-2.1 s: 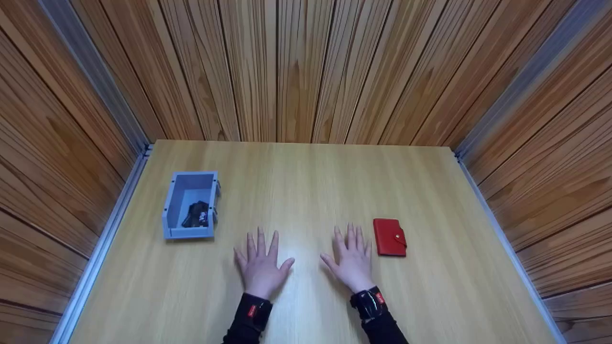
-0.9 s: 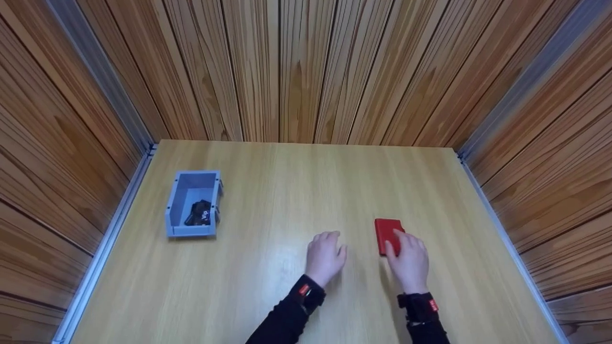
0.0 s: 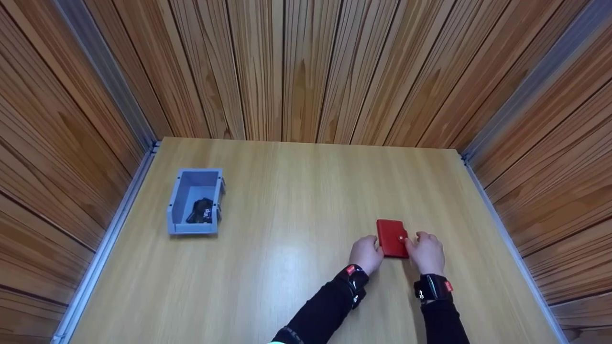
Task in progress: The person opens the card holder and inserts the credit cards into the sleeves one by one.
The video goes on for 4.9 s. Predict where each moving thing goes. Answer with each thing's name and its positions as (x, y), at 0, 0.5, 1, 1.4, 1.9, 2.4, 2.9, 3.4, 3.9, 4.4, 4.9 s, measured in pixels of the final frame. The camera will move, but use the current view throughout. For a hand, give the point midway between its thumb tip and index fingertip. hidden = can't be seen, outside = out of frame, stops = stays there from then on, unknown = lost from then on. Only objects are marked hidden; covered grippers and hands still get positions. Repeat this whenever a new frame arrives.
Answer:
red card holder: (392, 238) (392, 238) (392, 241) (388, 245) (367, 243) (343, 238) (323, 233) stops
left hand: (383, 246) (388, 247) (384, 246) (379, 247) (358, 244) (334, 240) (314, 236) stops
right hand: (418, 239) (413, 242) (409, 244) (405, 248) (385, 247) (361, 242) (341, 236) stops

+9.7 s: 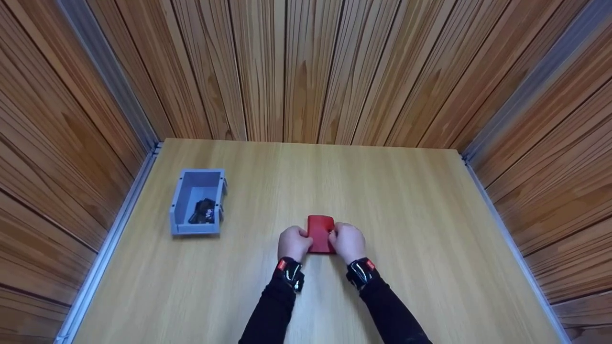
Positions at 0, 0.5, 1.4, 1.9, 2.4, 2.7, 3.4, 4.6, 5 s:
left hand: (313, 241) (313, 240) (313, 240) (313, 241) (313, 241) (313, 240) (319, 230) (327, 229) (310, 227)

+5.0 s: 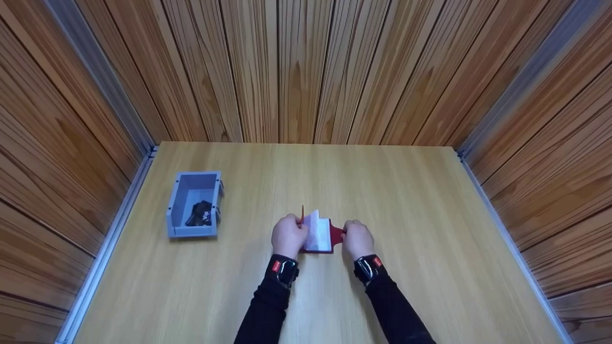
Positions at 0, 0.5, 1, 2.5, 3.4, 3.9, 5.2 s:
left hand: (307, 227) (290, 230) (283, 237) (282, 238) (282, 235) (284, 230) (284, 237)
right hand: (349, 236) (349, 236) (349, 236) (313, 239) (304, 247) (304, 247) (316, 229)

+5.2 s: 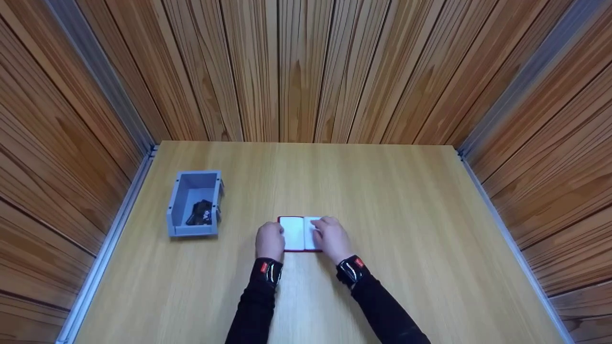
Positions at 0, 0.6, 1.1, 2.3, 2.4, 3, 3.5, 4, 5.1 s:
right hand: (317, 227) (327, 225) (328, 229) (323, 229) (322, 226) (307, 235) stops

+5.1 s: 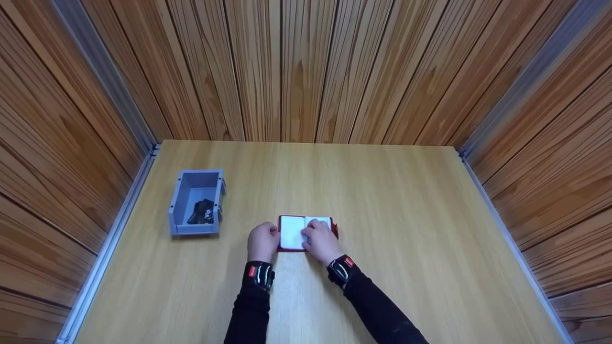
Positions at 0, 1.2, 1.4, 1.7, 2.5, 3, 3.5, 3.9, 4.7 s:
black credit card: hidden hidden hidden hidden hidden hidden hidden (206, 204) (200, 192)
left hand: (281, 233) (202, 211) (206, 213) (208, 218) (207, 218) (206, 217) (208, 216) (204, 211) (198, 194)

